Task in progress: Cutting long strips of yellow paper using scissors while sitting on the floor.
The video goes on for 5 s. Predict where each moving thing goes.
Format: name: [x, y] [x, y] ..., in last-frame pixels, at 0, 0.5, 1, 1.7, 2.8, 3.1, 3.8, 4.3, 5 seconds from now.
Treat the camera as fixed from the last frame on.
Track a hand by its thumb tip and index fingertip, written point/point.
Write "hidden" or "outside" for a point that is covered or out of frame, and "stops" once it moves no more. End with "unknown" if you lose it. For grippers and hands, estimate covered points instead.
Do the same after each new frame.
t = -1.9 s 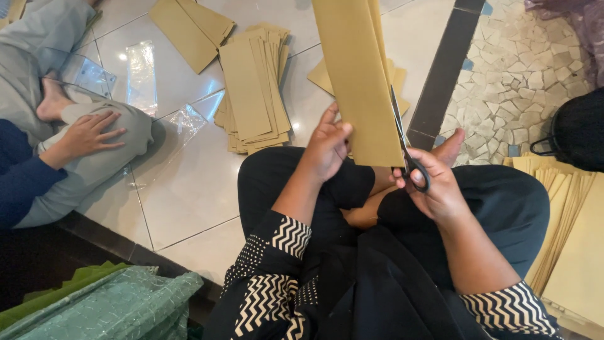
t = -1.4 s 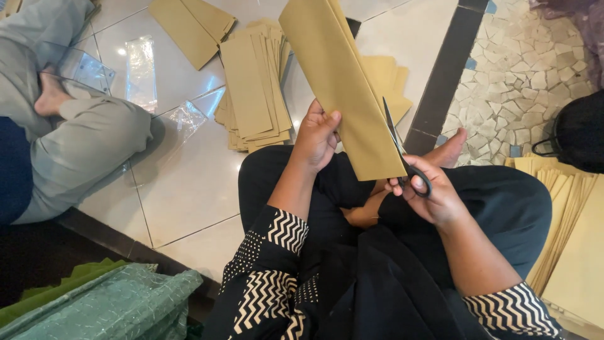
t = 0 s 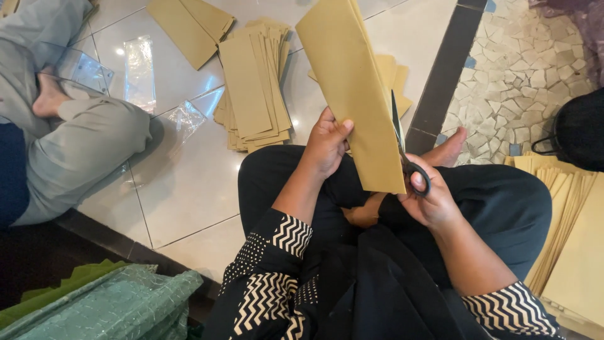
black-handled scissors: [404, 155] [405, 149] [409, 146] [414, 141] [439, 122] [436, 114] [382, 108] [425, 100] [439, 94]
folded yellow paper strips: [357, 94] [362, 99] [370, 102] [378, 112] [397, 140] [395, 143] [381, 114] [384, 116] [382, 110]
left hand: [352, 121]/[348, 103] [358, 127]/[355, 108] [366, 133]/[363, 115] [373, 140]/[372, 120] [385, 161]/[389, 141] [380, 162]/[385, 141] [370, 146]/[351, 114] [359, 144]/[366, 129] [346, 135]/[367, 123]
right hand: [412, 176]/[399, 153] [415, 170]/[401, 150] [419, 166]/[405, 146] [418, 160]/[413, 142] [442, 146]/[439, 129] [440, 137]/[437, 122] [383, 132]/[389, 106] [420, 118]/[428, 100] [446, 114]/[460, 123]

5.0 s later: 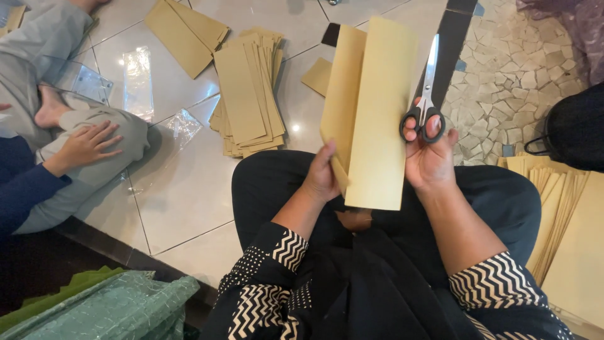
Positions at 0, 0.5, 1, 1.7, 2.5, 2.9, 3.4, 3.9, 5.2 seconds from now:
black-handled scissors: [426, 98] [405, 109] [432, 98] [394, 116] [392, 122] [434, 100] [423, 104] [372, 151] [359, 155]
folded yellow paper strips: [370, 115] [369, 125] [375, 123] [364, 131] [368, 140] [389, 171] [358, 137] [268, 85] [269, 78]
left hand: [335, 140]/[356, 128] [336, 141]/[369, 130] [348, 148]/[343, 116] [351, 144]/[327, 115] [357, 147]/[351, 129] [371, 177]/[371, 158] [351, 165]/[348, 145] [281, 106]/[274, 98] [288, 103]/[277, 91]
right hand: [433, 118]/[447, 126] [409, 129]/[404, 109] [433, 118]/[433, 102] [390, 134]/[399, 115] [390, 139]/[395, 118] [428, 119]/[433, 106] [423, 124]/[427, 108] [393, 172]/[373, 152] [376, 172]/[363, 157]

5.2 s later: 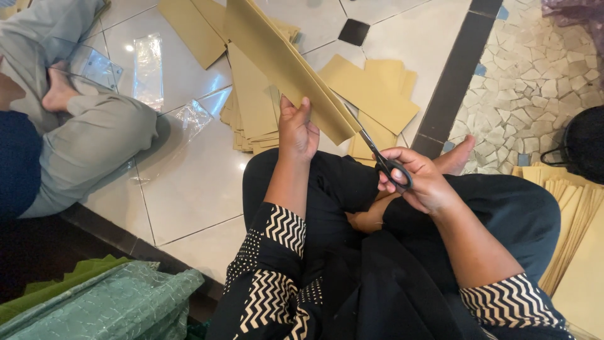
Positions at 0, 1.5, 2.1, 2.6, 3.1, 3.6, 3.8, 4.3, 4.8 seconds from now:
black-handled scissors: [377, 155] [387, 135] [399, 126] [414, 119] [424, 115] [446, 107] [447, 105] [462, 102] [384, 153]
folded yellow paper strips: [288, 71] [340, 82] [364, 91] [381, 106] [390, 115] [406, 131] [406, 131] [387, 115] [287, 81]
left hand: [306, 98]/[295, 85] [345, 112]/[336, 92] [365, 129]/[358, 106] [380, 145]/[376, 119] [385, 152]/[382, 126] [393, 164]/[392, 137] [391, 163]/[390, 135] [378, 146]/[370, 120] [297, 101]/[288, 91]
right hand: [393, 174]/[380, 157] [392, 156]/[384, 138] [403, 146]/[399, 129] [417, 140]/[416, 125] [427, 136]/[427, 123] [450, 124]/[447, 113] [449, 122]/[446, 112] [468, 121]/[462, 108] [401, 173]/[387, 156]

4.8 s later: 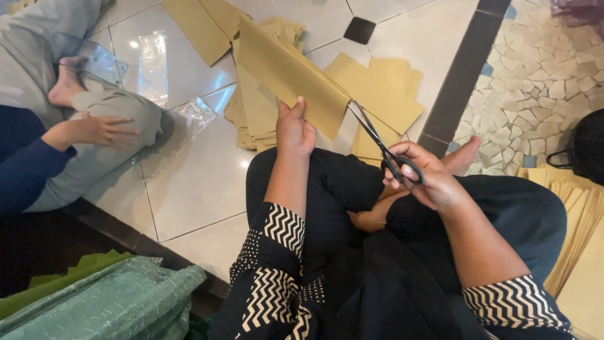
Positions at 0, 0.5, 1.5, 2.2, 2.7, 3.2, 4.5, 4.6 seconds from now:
black-handled scissors: [386, 151] [386, 146] [372, 146] [385, 135] [380, 137] [392, 130] [408, 117] [413, 113]
folded yellow paper strips: [291, 77] [303, 75] [301, 69] [325, 77] [322, 73] [344, 83] [372, 94] [378, 99]
left hand: [300, 98]/[291, 88] [317, 101]/[306, 87] [318, 104]/[302, 89] [336, 109]/[322, 90] [335, 110]/[321, 92] [351, 115]/[342, 95] [368, 133]/[361, 109] [372, 138]/[366, 114]
right hand: [404, 171]/[390, 154] [404, 165]/[389, 149] [379, 167]/[376, 143] [391, 156]/[387, 140] [386, 158]/[396, 128] [402, 151]/[392, 136] [413, 137]/[411, 126] [419, 131]/[416, 120]

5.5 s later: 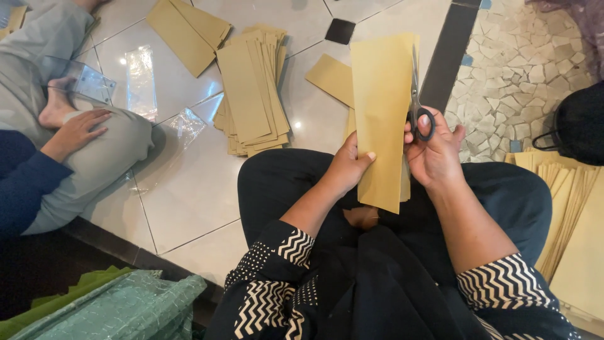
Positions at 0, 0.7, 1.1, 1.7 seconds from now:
black-handled scissors: [416, 101] [459, 89] [466, 88] [471, 88]
folded yellow paper strips: [382, 121] [286, 63] [256, 97] [253, 96]
left hand: [371, 153]/[368, 127] [283, 97]/[275, 73] [267, 96]/[242, 75] [370, 129]/[381, 96]
right hand: [423, 116]/[422, 109] [462, 101]/[462, 109] [469, 101]/[468, 109] [477, 105]/[470, 109]

